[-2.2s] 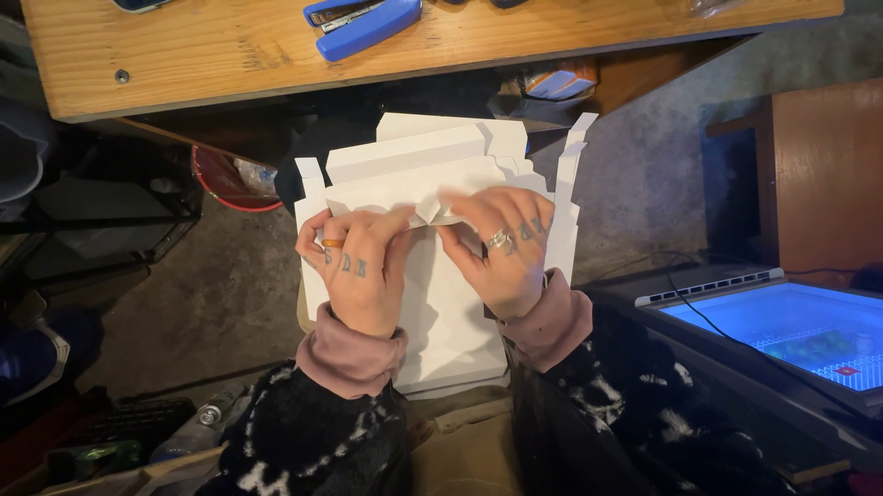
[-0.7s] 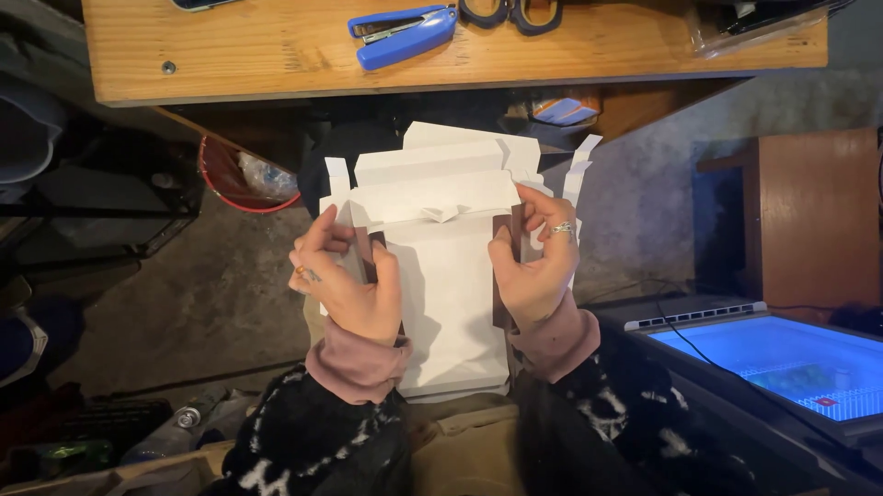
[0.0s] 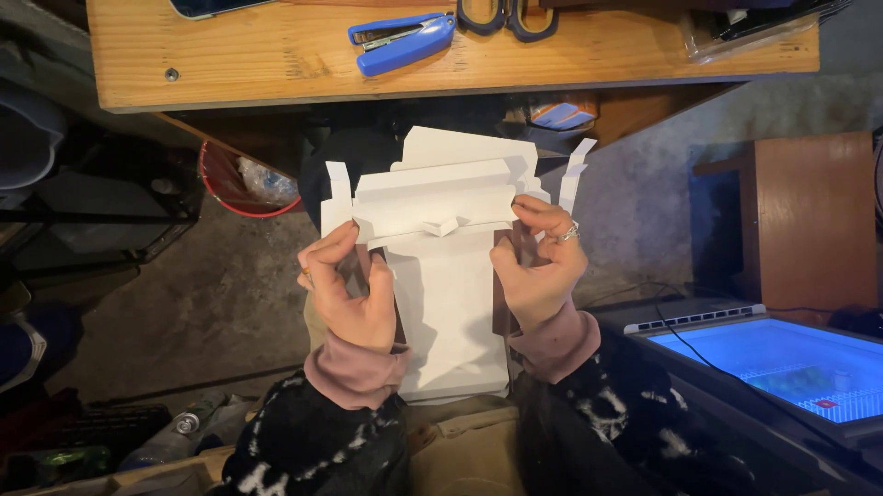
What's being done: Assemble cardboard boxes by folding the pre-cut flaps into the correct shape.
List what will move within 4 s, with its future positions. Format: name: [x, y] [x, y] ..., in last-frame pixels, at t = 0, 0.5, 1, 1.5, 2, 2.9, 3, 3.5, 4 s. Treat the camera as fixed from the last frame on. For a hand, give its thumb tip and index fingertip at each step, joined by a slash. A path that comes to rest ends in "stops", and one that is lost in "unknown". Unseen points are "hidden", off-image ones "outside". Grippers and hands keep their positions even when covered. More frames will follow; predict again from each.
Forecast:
brown and white cardboard box: [443, 287] [446, 304] [445, 327] [444, 335] [444, 348] [453, 345] [453, 346] [458, 284] [453, 282]
left hand: [373, 255]/[359, 239] [374, 269]/[366, 278] [388, 293]/[367, 291] [387, 288]/[378, 285] [382, 289]/[386, 289] [401, 285]/[400, 278] [414, 274]/[420, 265] [404, 221]/[395, 209] [422, 221]/[423, 213]
right hand: [500, 239]/[512, 217] [508, 247]/[517, 246] [493, 270]/[508, 267] [498, 263]/[497, 262] [504, 274]/[491, 273] [483, 272]/[477, 272] [483, 272]/[473, 272] [498, 232]/[481, 234] [472, 213]/[476, 218]

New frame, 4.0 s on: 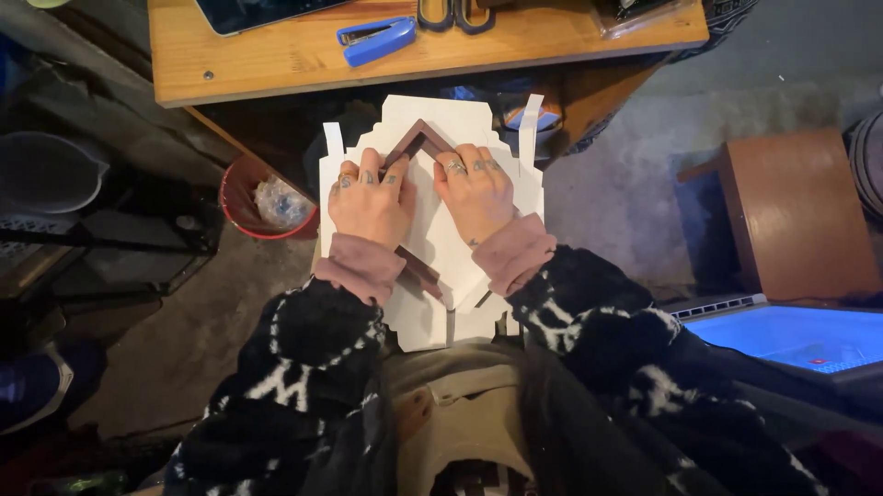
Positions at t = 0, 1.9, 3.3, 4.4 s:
brown and white cardboard box: [430, 220] [451, 198] [446, 216] [433, 236]
left hand: [401, 170]/[402, 162] [425, 172]/[431, 173] [429, 150]/[422, 149] [397, 187]/[353, 139]
right hand: [441, 161]/[443, 164] [456, 141]/[449, 179] [454, 137]/[465, 130] [473, 163]/[469, 138]

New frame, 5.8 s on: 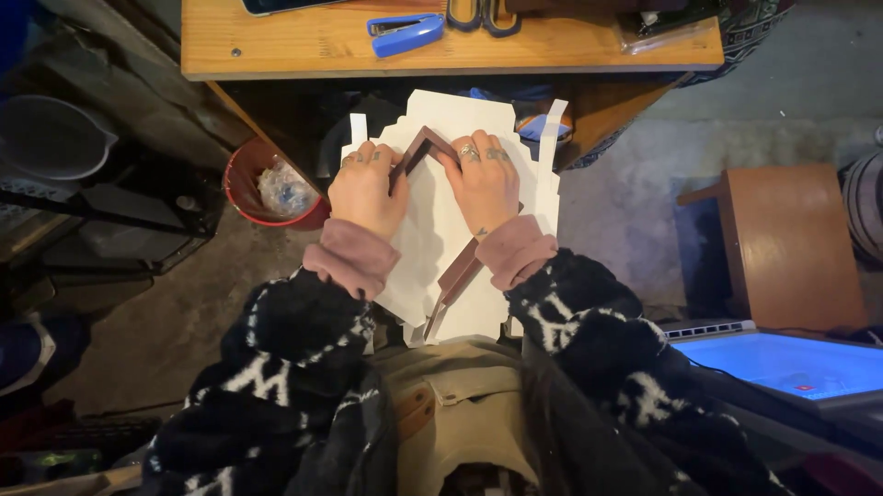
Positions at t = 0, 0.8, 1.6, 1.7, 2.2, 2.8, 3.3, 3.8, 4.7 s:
brown and white cardboard box: [425, 227] [427, 234] [425, 234] [424, 235] [422, 235] [426, 179] [437, 222] [440, 247] [438, 193]
left hand: [399, 179]/[396, 166] [424, 168]/[411, 162] [404, 158]/[395, 159] [406, 156]/[394, 157] [428, 172]/[427, 159] [377, 208]/[334, 183] [384, 239]/[368, 193] [390, 277]/[373, 223] [373, 194]/[366, 147]
right hand: [439, 155]/[458, 154] [442, 160]/[439, 154] [445, 161]/[442, 160] [445, 162]/[439, 160] [448, 170]/[445, 111] [507, 223]/[514, 228] [488, 210]/[500, 226] [489, 241]/[492, 233] [495, 179]/[505, 137]

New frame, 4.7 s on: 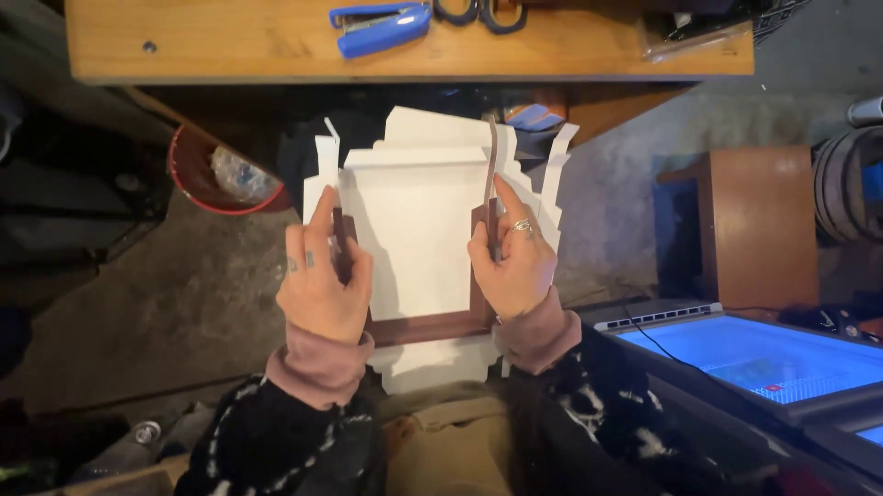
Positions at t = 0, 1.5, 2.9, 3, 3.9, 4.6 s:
left hand: [341, 244]/[329, 194] [338, 191]/[324, 144] [370, 193]/[397, 176] [371, 194]/[398, 175] [390, 196]/[398, 187] [394, 183]/[388, 187]
right hand: [489, 224]/[504, 179] [472, 173]/[426, 148] [486, 174]/[483, 136] [484, 174]/[480, 140] [442, 170]/[435, 160] [449, 166]/[442, 172]

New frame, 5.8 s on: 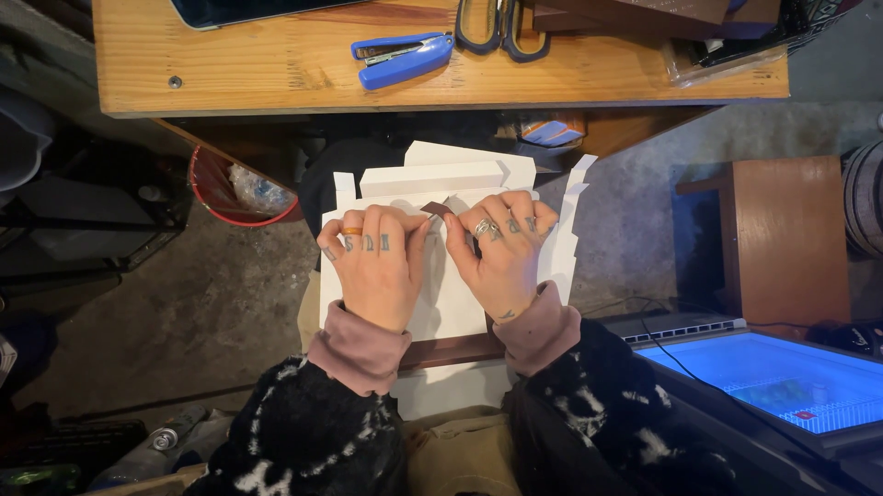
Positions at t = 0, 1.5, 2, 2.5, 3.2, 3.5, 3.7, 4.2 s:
left hand: [423, 218]/[413, 229] [415, 217]/[415, 224] [409, 215]/[410, 223] [412, 218]/[411, 226] [426, 221]/[414, 223] [424, 219]/[412, 219] [419, 221]/[408, 205] [410, 215]/[426, 203]
right hand: [446, 211]/[461, 236] [447, 218]/[449, 223] [451, 221]/[445, 217] [447, 219]/[445, 219] [447, 222]/[455, 238] [449, 224]/[455, 238] [448, 225]/[452, 237] [445, 216]/[447, 215]

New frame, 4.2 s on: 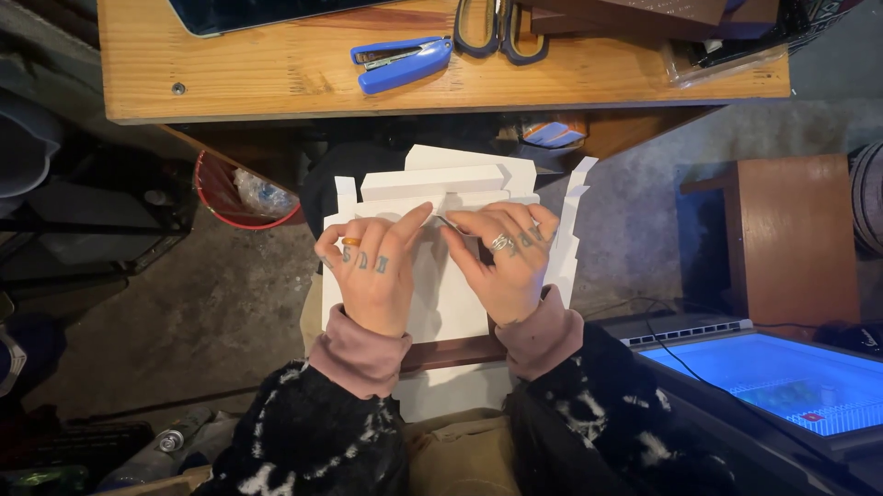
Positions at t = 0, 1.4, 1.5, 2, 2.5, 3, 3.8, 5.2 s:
left hand: [409, 218]/[425, 206] [424, 223]/[427, 226] [423, 221]/[428, 227] [425, 221]/[428, 227] [412, 219]/[425, 215] [408, 224]/[421, 227] [392, 243]/[343, 242] [376, 258]/[354, 246]
right hand: [444, 219]/[446, 217] [445, 223]/[447, 236] [447, 223]/[446, 237] [450, 222]/[447, 238] [453, 217]/[451, 215] [459, 219]/[455, 224] [470, 231]/[518, 226] [497, 248]/[516, 226]

